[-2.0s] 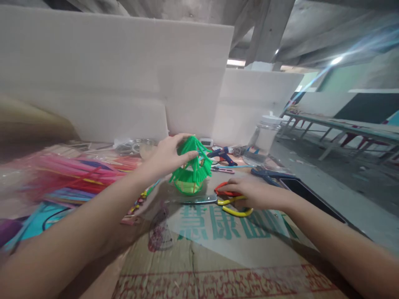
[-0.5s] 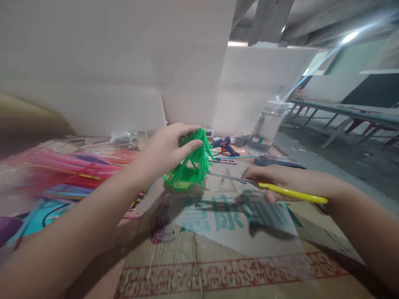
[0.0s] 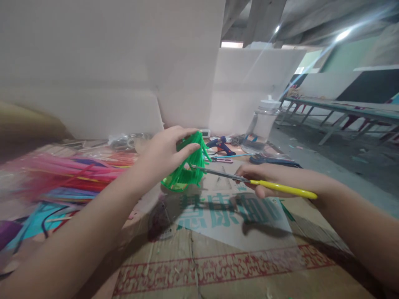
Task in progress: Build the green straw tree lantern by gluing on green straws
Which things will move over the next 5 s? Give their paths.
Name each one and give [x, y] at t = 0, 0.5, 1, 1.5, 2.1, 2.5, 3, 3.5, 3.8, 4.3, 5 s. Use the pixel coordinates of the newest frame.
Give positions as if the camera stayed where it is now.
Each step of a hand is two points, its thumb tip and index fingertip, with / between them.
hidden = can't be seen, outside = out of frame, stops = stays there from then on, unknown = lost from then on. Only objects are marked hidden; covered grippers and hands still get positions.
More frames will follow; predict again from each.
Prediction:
green straw tree lantern: [188, 164] [188, 165] [188, 166] [186, 161] [184, 152] [185, 156] stops
red and yellow handled scissors: [246, 180] [247, 180] [245, 180] [236, 177] [229, 182] [220, 187] stops
left hand: [198, 144]/[201, 134] [199, 146]/[204, 135] [200, 147]/[204, 135] [195, 141]/[198, 131] [187, 133]/[187, 123] [186, 142]/[183, 123] [184, 148]/[183, 124] [187, 148]/[186, 134] [188, 148]/[186, 134] [183, 144]/[186, 134] [188, 151]/[184, 129]
right hand: [255, 196]/[243, 187] [254, 194]/[242, 188] [245, 196]/[239, 186] [233, 190]/[231, 183] [226, 195]/[226, 185] [228, 184]/[219, 178] [191, 156]/[188, 142] [193, 149]/[189, 150] [193, 150]/[190, 151] [196, 147]/[187, 143] [195, 150]/[189, 147]

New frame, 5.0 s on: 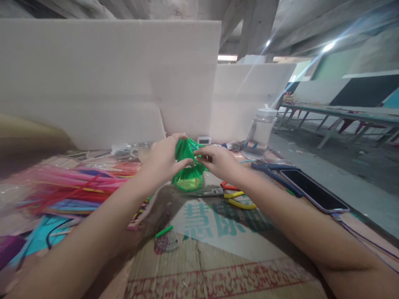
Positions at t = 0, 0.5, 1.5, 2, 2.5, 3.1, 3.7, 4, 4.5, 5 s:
short green straw piece: [164, 231] [164, 231] [164, 231] [164, 231] [164, 231] [194, 203] [194, 201] [194, 200] [194, 198] hidden
left hand: [192, 160]/[187, 138] [182, 146]/[180, 135] [179, 144]/[179, 141] [182, 152]/[186, 137] [180, 150]/[182, 139] [173, 143]/[174, 136] [158, 182]/[156, 185] [151, 167]/[154, 169] [132, 192]/[137, 185] [126, 173]/[121, 180]
right hand: [198, 159]/[192, 155] [198, 155]/[191, 154] [206, 145]/[210, 148] [208, 162]/[207, 165] [196, 204]/[191, 204] [199, 206]/[199, 204] [225, 173]/[229, 182] [224, 177]/[225, 184] [202, 198]/[199, 199] [135, 194]/[139, 192]

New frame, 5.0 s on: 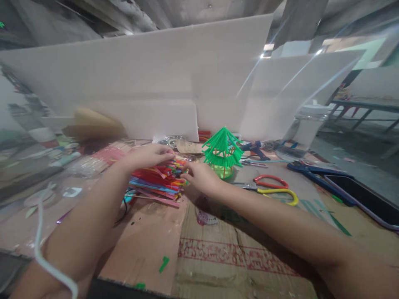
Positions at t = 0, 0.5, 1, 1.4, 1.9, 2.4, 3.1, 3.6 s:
long green straw: hidden hidden [189, 170] [200, 170] [262, 130] [234, 116] [242, 189] [264, 176]
left hand: [177, 158]/[171, 163] [175, 156]/[170, 162] [178, 157]/[172, 162] [179, 159]/[173, 163] [222, 158]/[219, 162] [224, 99]/[224, 104] [258, 150]/[254, 163] [221, 121]/[216, 124]
right hand: [180, 176]/[182, 175] [175, 169]/[175, 170] [204, 170]/[207, 172] [224, 169]/[228, 171] [308, 117]/[314, 122] [287, 145]/[291, 149] [247, 141]/[243, 154] [242, 135]/[241, 138]

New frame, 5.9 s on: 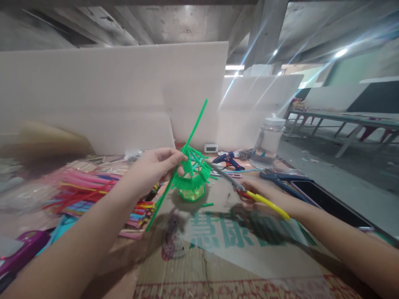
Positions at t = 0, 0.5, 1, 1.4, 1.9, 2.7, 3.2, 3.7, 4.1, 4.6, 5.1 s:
red and yellow handled scissors: [244, 192] [240, 204] [238, 207] [251, 213] [238, 211] stops
blue hot glue gun: [226, 159] [226, 159] [226, 159] [226, 159] [226, 159] [239, 145] [233, 145] [230, 150] stops
long green straw: [179, 162] [196, 197] [179, 220] [173, 219] [166, 219] stops
left hand: [188, 155]/[186, 165] [211, 185]/[209, 191] [212, 186]/[207, 197] [186, 207]/[188, 215] [184, 145]/[182, 143] [190, 154]/[192, 148] [194, 157]/[196, 151] stops
right hand: [241, 205]/[232, 195] [233, 223]/[229, 207] [228, 220]/[229, 212] [256, 224]/[241, 211] [242, 174]/[242, 175] [233, 152]/[236, 156] [228, 156]/[229, 158] [223, 162]/[230, 163] [222, 163]/[224, 162] stops

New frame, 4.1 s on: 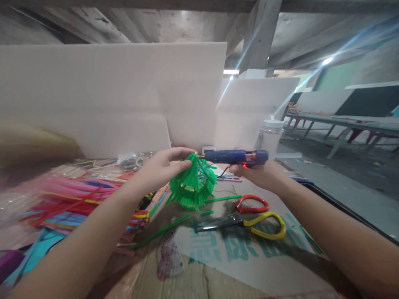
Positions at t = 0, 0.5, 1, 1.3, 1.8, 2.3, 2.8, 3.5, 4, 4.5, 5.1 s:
blue hot glue gun: [236, 157] [235, 157] [235, 157] [235, 158] [234, 160] [232, 163] [230, 168] [227, 183] [229, 180] [227, 183] [227, 184]
right hand: [224, 168]/[226, 166] [224, 167]/[226, 165] [223, 168]/[225, 166] [224, 169]/[225, 167] [222, 172]/[228, 172] [221, 178]/[218, 166] [222, 186]/[215, 168] [227, 198]/[231, 189] [230, 194]/[224, 179] [230, 196]/[225, 182] [227, 197]/[234, 187]

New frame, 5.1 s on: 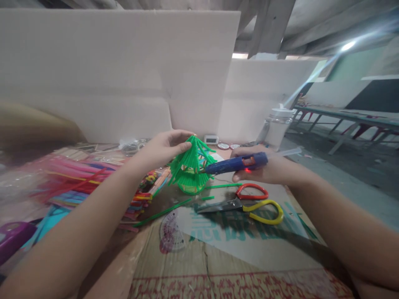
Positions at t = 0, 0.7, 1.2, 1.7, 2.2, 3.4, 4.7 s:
blue hot glue gun: [237, 164] [237, 161] [239, 158] [241, 155] [243, 151] [248, 142] [246, 132]
left hand: [196, 144]/[197, 139] [196, 145]/[197, 139] [196, 145]/[198, 139] [198, 147]/[200, 141] [198, 148]/[201, 141] [199, 149]/[203, 144] [192, 142]/[193, 137]
right hand: [231, 182]/[238, 173] [231, 179]/[223, 163] unknown

